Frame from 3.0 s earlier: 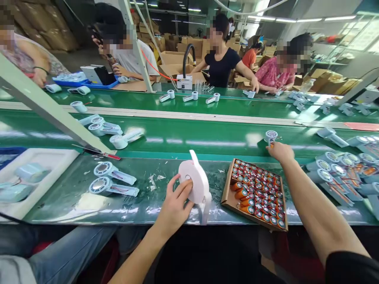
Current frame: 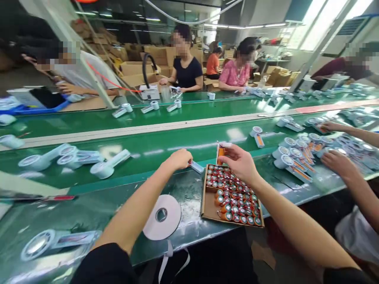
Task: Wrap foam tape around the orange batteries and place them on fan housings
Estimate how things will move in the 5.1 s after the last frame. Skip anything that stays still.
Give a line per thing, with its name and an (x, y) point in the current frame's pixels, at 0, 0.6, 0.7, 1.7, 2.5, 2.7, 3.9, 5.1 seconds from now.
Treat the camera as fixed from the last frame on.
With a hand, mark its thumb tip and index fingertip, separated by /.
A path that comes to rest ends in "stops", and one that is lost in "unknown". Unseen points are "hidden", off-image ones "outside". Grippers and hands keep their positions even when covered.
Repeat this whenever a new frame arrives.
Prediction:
white foam tape roll: (162, 216) (162, 216) (162, 216) (162, 216) (160, 216) (159, 222) (179, 219) (149, 220)
light blue fan housing: (194, 166) (191, 163) (192, 162) (201, 157) (215, 136) (218, 136) (239, 137) (239, 137)
orange battery: (221, 155) (196, 164) (198, 161) (203, 158) hidden hidden (244, 141) (244, 141)
orange battery: hidden hidden hidden hidden hidden hidden (215, 199) (283, 169)
left hand: (189, 166)/(188, 164) (190, 157)/(193, 155) (191, 156)/(194, 154) (197, 149)/(197, 147) (157, 216)/(158, 198) (149, 249)/(156, 220) (165, 235)/(179, 221) (151, 212)/(154, 202)
right hand: (217, 158)/(218, 147) (195, 167)/(191, 161) (196, 167)/(194, 161) (197, 157)/(201, 152) (211, 139)/(213, 134) unknown

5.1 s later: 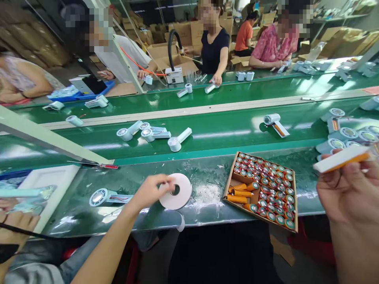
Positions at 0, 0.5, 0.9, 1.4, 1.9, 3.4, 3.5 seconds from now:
white foam tape roll: (175, 190) (180, 192) (180, 192) (180, 192) (180, 192) (167, 183) (181, 182)
light blue fan housing: (179, 140) (200, 147) (226, 140) (225, 131) (227, 127) (259, 122) (259, 122)
orange battery: (346, 160) (278, 143) (251, 136) (227, 130) hidden (265, 126) (265, 126)
left hand: (177, 184)/(179, 176) (200, 155)/(201, 147) (216, 141)/(220, 143) (221, 128)/(220, 129) (226, 130)/(225, 127) (186, 194)/(176, 180) (189, 195)/(184, 184)

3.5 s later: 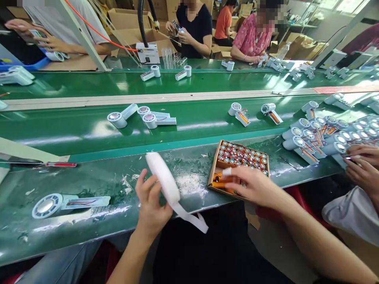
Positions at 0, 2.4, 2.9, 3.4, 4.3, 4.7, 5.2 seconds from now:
white foam tape roll: (162, 178) (146, 201) (146, 201) (146, 201) (146, 201) (146, 201) (154, 188)
light blue fan housing: (158, 121) (195, 131) (206, 135) (203, 135) (214, 127) (219, 114) (264, 104)
orange battery: (224, 177) hidden hidden hidden (213, 126) (243, 118) (269, 110)
left hand: (172, 192)/(166, 180) (195, 136)/(194, 135) (202, 133)/(201, 133) (204, 129)/(203, 129) (212, 120)/(207, 122) (208, 122)/(208, 115) unknown

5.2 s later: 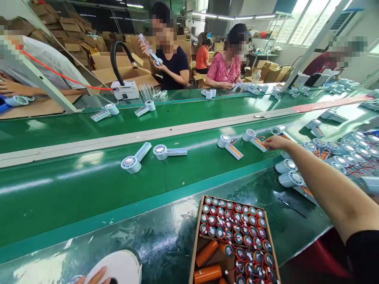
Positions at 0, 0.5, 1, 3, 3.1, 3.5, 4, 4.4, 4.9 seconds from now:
white foam tape roll: outside outside outside outside outside outside outside outside (125, 267)
light blue fan housing: (254, 140) (305, 150) stops
light blue fan housing: (169, 151) (169, 151) (169, 151) (203, 159) (205, 164) (208, 166) (211, 153) (243, 152) (266, 154)
orange battery: (261, 144) (275, 144) stops
orange battery: (207, 253) (207, 253) (207, 253) hidden (326, 203) (213, 165) (230, 163) (247, 162) (273, 159)

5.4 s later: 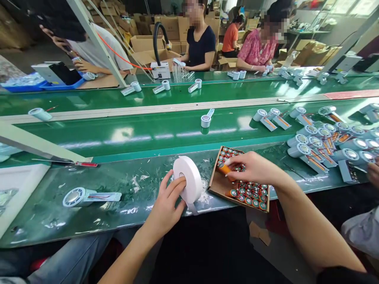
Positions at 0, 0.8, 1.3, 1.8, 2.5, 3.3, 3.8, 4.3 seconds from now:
white foam tape roll: (187, 179) (206, 191) (162, 185) (162, 185) (162, 185) (171, 182) (183, 178) (187, 187)
light blue fan housing: (207, 118) (207, 118) (207, 118) (232, 131) (230, 132) (249, 122) stops
orange battery: (226, 170) (238, 171) (305, 190) (327, 193) (291, 154) (262, 123) stops
left hand: (181, 195)/(189, 183) (208, 205)/(214, 195) (188, 154)/(189, 143) (224, 133)/(227, 131) (236, 127)/(232, 127) (169, 195)/(171, 181) (181, 191)/(184, 181) (178, 197)/(186, 189)
right hand: (226, 176)/(222, 173) (236, 171)/(238, 157) (311, 190)/(312, 183) (327, 188)/(327, 178) (231, 138)/(230, 136) (229, 161)/(224, 151) (229, 183)/(235, 184) (233, 179)/(234, 175)

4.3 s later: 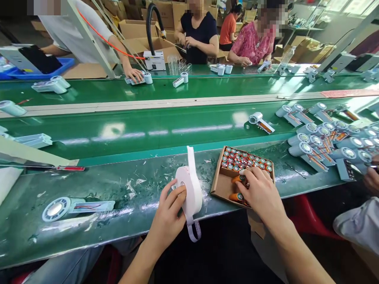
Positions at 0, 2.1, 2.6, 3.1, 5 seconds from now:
white foam tape roll: (188, 189) (166, 201) (166, 201) (166, 201) hidden
light blue fan housing: (76, 208) (201, 132) (201, 126) (203, 125) (249, 108)
orange battery: (239, 180) hidden (203, 127) (206, 126) hidden
left hand: (182, 204)/(191, 195) (190, 133)/(194, 134) (196, 120)/(197, 122) (201, 119)/(200, 121) unknown

